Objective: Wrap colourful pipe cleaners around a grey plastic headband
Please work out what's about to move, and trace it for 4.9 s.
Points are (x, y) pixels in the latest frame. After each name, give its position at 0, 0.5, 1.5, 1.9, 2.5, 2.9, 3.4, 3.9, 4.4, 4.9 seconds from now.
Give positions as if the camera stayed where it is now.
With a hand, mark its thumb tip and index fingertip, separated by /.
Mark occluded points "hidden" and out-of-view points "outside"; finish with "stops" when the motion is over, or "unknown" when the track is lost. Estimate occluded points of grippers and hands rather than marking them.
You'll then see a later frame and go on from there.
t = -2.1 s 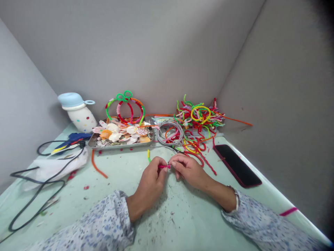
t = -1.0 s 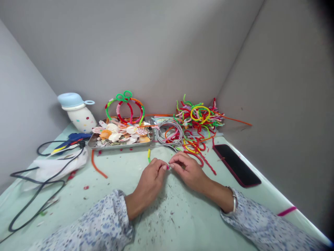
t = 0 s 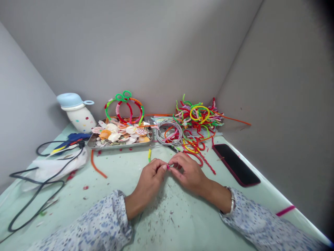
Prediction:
left hand: (166, 165)/(168, 171) (166, 165)/(169, 172) (166, 167)/(168, 172) (164, 169)/(166, 173) (165, 169)/(166, 173) (164, 169)/(165, 173) (166, 168)/(167, 172) (165, 168)/(166, 172) (165, 165)/(166, 158) (165, 164)/(167, 165)
right hand: (171, 168)/(169, 165) (171, 167)/(171, 167) (172, 166)/(170, 168) (172, 169)/(170, 169) (172, 168)/(169, 168) (171, 169)/(169, 169) (171, 167)/(169, 168) (171, 169)/(168, 168) (175, 163)/(173, 161) (174, 160)/(174, 164)

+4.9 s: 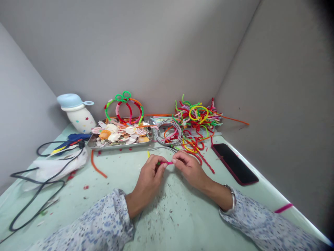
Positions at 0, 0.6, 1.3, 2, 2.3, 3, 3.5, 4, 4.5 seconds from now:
grey headband partly wrapped in yellow, green and pink pipe cleaners: (170, 162) (168, 161) (169, 164) (173, 153) (175, 146) (174, 139) (177, 148) (170, 157) (170, 159)
left hand: (165, 164)/(167, 164) (159, 157)/(161, 164) (159, 159)/(161, 166) (155, 154)/(157, 148) (155, 153)/(157, 151) (154, 151)/(158, 155) (152, 149)/(158, 152) (165, 159)/(164, 165) (165, 161)/(165, 165)
right hand: (174, 160)/(174, 163) (175, 158)/(175, 163) (174, 160)/(176, 168) (181, 151)/(184, 157) (187, 144)/(185, 149) (182, 146)/(178, 141) (181, 146)/(178, 152) (175, 158)/(171, 159) (175, 158)/(171, 161)

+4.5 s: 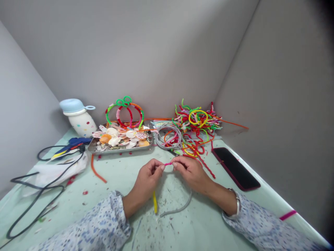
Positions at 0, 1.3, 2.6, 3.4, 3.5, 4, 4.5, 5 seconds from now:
left hand: (165, 166)/(164, 170) (167, 165)/(165, 171) (164, 160)/(165, 172) (166, 163)/(164, 173) (165, 160)/(165, 171) (163, 160)/(164, 161) (164, 160)/(164, 162) (164, 163)/(165, 164)
right hand: (175, 163)/(171, 166) (172, 166)/(172, 168) (172, 165)/(172, 168) (171, 166)/(170, 168) (173, 163)/(173, 165) (178, 156)/(175, 156) (212, 121)/(209, 122) (199, 108)/(200, 106)

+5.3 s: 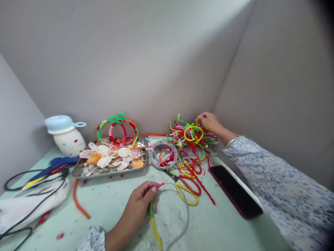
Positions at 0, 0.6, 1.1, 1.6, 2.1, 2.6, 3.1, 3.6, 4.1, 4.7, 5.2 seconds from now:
grey headband partly wrapped in yellow, green and pink pipe cleaners: (165, 183) (166, 183) (167, 184) (168, 183) (168, 184) (168, 184) (168, 184) (168, 184) (169, 185) (174, 187) (174, 187)
tangled bunch of colourful pipe cleaners: (193, 135) (192, 137) (190, 139) (190, 141) (189, 140) (189, 141) (188, 141) (189, 141) (189, 137) (194, 120) (185, 112)
lilac pipe cleaner: hidden hidden hidden hidden hidden hidden hidden hidden (191, 125) (202, 100) (193, 89)
left hand: (158, 186)/(161, 187) (157, 183)/(161, 184) (160, 186)/(161, 187) (161, 186)/(162, 187) (162, 186)/(163, 188) (161, 187)/(162, 188) (161, 187)/(161, 188) (161, 186)/(162, 187) (161, 188)/(164, 190) (169, 165)/(169, 159) (195, 130)/(190, 125)
right hand: (198, 117)/(197, 121) (197, 120)/(197, 121) (191, 133)/(190, 130) (193, 139)/(192, 122) (195, 139)/(188, 127) (189, 135)/(187, 136) (190, 136)/(188, 133) (190, 137)/(189, 138) (192, 127)/(190, 127) (203, 105)/(202, 107) (192, 96)/(193, 99)

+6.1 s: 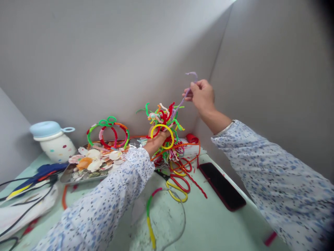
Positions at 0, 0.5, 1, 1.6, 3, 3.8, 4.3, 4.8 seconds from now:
tangled bunch of colourful pipe cleaners: (164, 128) (164, 119) (174, 129) (175, 139) stops
lilac pipe cleaner: (188, 91) (250, 62) (207, 124) (175, 169) (166, 207) (151, 223) (151, 224) (154, 222)
left hand: (172, 130)/(169, 128) (171, 116)/(167, 116) (177, 130)/(176, 132) (164, 157)/(164, 151) (143, 169)/(143, 170) (140, 170)/(141, 170) (146, 170)/(147, 175) (144, 168)/(149, 172)
right hand: (191, 83)/(192, 87) (262, 53)/(260, 58) (219, 105)/(216, 111) (175, 150)/(174, 154) (149, 185)/(153, 195) (144, 191)/(150, 202) (146, 186)/(150, 198) (148, 184)/(151, 193)

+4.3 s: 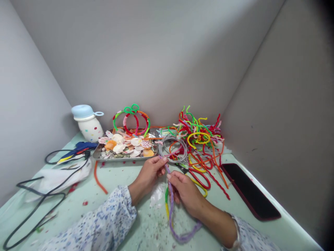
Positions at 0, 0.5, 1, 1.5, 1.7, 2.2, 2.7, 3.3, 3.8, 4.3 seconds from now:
lilac pipe cleaner: (172, 209) (175, 208) (171, 182) (166, 178) (164, 177) (165, 181) (168, 178) (176, 164) (183, 166) (193, 159)
left hand: (168, 158)/(168, 163) (166, 156)/(170, 160) (178, 172)/(177, 179) (176, 173)/(174, 176) (174, 172)/(174, 176) (177, 174)/(174, 178) (177, 174)/(176, 178) (174, 169)/(176, 175) (180, 174)/(184, 180) (178, 173)/(184, 179)
right hand: (167, 174)/(170, 185) (170, 172)/(171, 181) (183, 156)/(181, 164) (189, 156)/(189, 161) (193, 154)/(194, 158) (195, 151)/(197, 155) (200, 148)/(202, 153) (183, 158)/(181, 161) (191, 154)/(189, 159) (199, 152)/(200, 156)

